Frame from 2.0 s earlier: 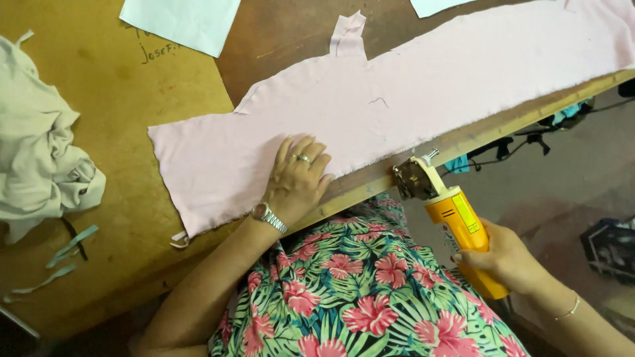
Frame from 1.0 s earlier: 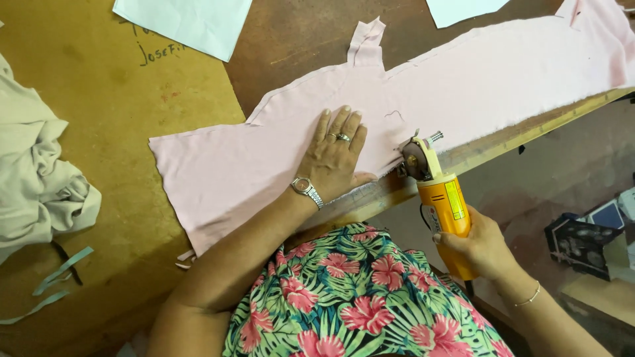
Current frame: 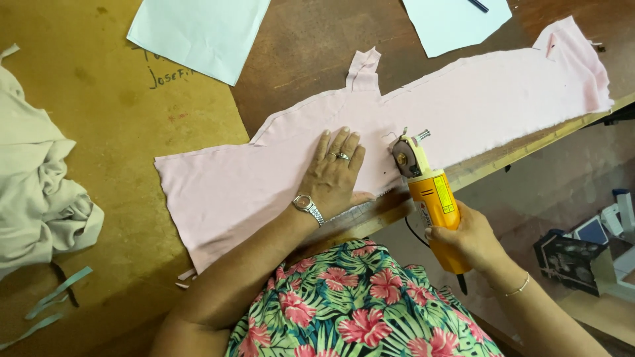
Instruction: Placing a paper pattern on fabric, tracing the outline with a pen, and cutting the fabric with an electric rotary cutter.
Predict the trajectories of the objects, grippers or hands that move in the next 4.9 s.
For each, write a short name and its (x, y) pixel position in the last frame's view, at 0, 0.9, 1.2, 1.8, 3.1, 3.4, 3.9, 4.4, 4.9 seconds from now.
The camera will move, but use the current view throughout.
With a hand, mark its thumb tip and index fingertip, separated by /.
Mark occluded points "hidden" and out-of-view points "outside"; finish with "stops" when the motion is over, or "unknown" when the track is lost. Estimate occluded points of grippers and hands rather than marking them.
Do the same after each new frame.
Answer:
yellow electric rotary cutter: (432, 196) (416, 136) (405, 83) (517, 146) (548, 202) (547, 215) (469, 234) (356, 311) (334, 309)
left hand: (371, 199)/(362, 148) (373, 199)/(362, 149) (373, 199)/(362, 149) (397, 200)/(390, 144) (452, 217)/(430, 211) (432, 225)/(419, 216) (318, 259)/(294, 263) (227, 261)/(222, 261) (215, 237)/(225, 253)
right hand: (426, 233)/(438, 222) (409, 165)/(422, 159) (395, 110)/(402, 106) (538, 179)/(478, 140) (568, 231)/(513, 197) (566, 241)/(519, 223) (481, 259)/(457, 241) (356, 354)/(354, 319) (319, 347)/(341, 327)

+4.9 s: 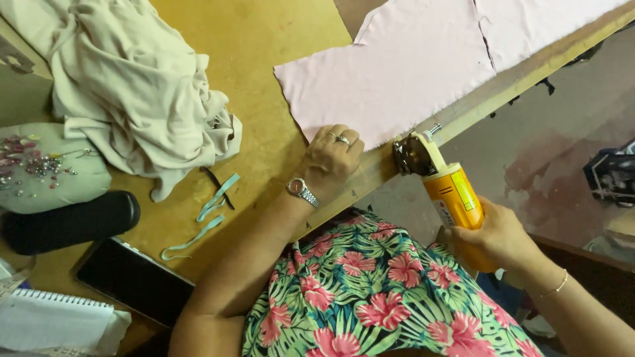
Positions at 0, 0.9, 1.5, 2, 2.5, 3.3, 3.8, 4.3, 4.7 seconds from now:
yellow electric rotary cutter: (450, 198) (438, 169) (433, 164) (422, 143) (402, 103) (551, 160) (609, 191) outside outside
small square pink fabric piece: hidden hidden hidden hidden (323, 97) (297, 94) (323, 53) outside outside
left hand: (339, 141)/(351, 154) (343, 143)/(349, 154) (354, 143)/(362, 146) (363, 150)/(360, 155) (367, 147)/(363, 153) (316, 125)/(323, 113) unknown
right hand: (446, 230)/(457, 215) (434, 203)/(448, 188) (429, 197)/(443, 183) (413, 179)/(431, 162) (395, 139)/(411, 125) (566, 185)/(514, 155) (631, 209)/(575, 190) outside/(611, 156) outside/(631, 132)

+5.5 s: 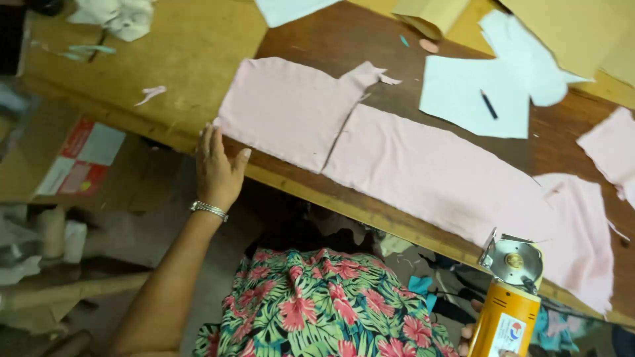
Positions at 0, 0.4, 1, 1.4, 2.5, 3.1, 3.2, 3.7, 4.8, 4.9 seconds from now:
yellow electric rotary cutter: (508, 305) (455, 264) (362, 235) (349, 184) (354, 150) (342, 125) (341, 117) (367, 187) (299, 214) (303, 214)
pink fabric panel with curved edge: (290, 111) (289, 112) (264, 103) (247, 96) (242, 100) stops
left hand: (250, 151)/(222, 127) (277, 139)/(254, 101) (232, 108)/(230, 64) (282, 144)/(282, 103) (285, 135)/(280, 89) (286, 135)/(281, 90) (285, 134)/(279, 90) (246, 158)/(242, 147) (239, 136)/(226, 139) (241, 137)/(228, 139)
right hand: (498, 344)/(467, 301) (452, 303)/(434, 272) (348, 257)/(350, 240) (332, 204)/(353, 204) (342, 174)/(361, 161) (332, 147)/(352, 136) (331, 140)/(349, 130) (336, 207)/(359, 203) (278, 237)/(300, 228) (281, 236)/(307, 225)

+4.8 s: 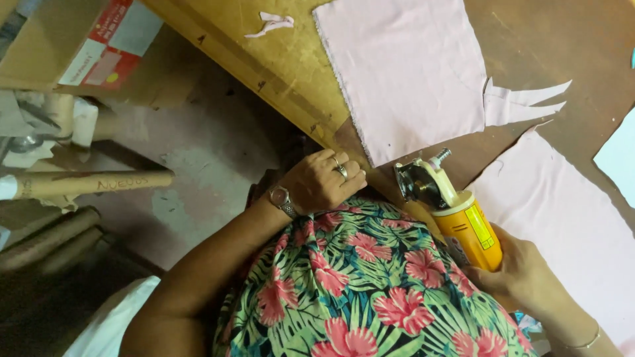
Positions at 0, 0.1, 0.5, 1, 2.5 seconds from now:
yellow electric rotary cutter: (459, 223) (466, 222) (466, 222) (473, 218) (464, 205)
left hand: (371, 174)/(350, 182) (375, 174)/(352, 182) (368, 160)/(344, 172) (367, 154)/(349, 167) (379, 165)/(375, 174)
right hand: (461, 267)/(463, 236) (465, 264)/(470, 230) (466, 270)/(470, 232) (470, 268)/(476, 239) (458, 253)/(465, 216)

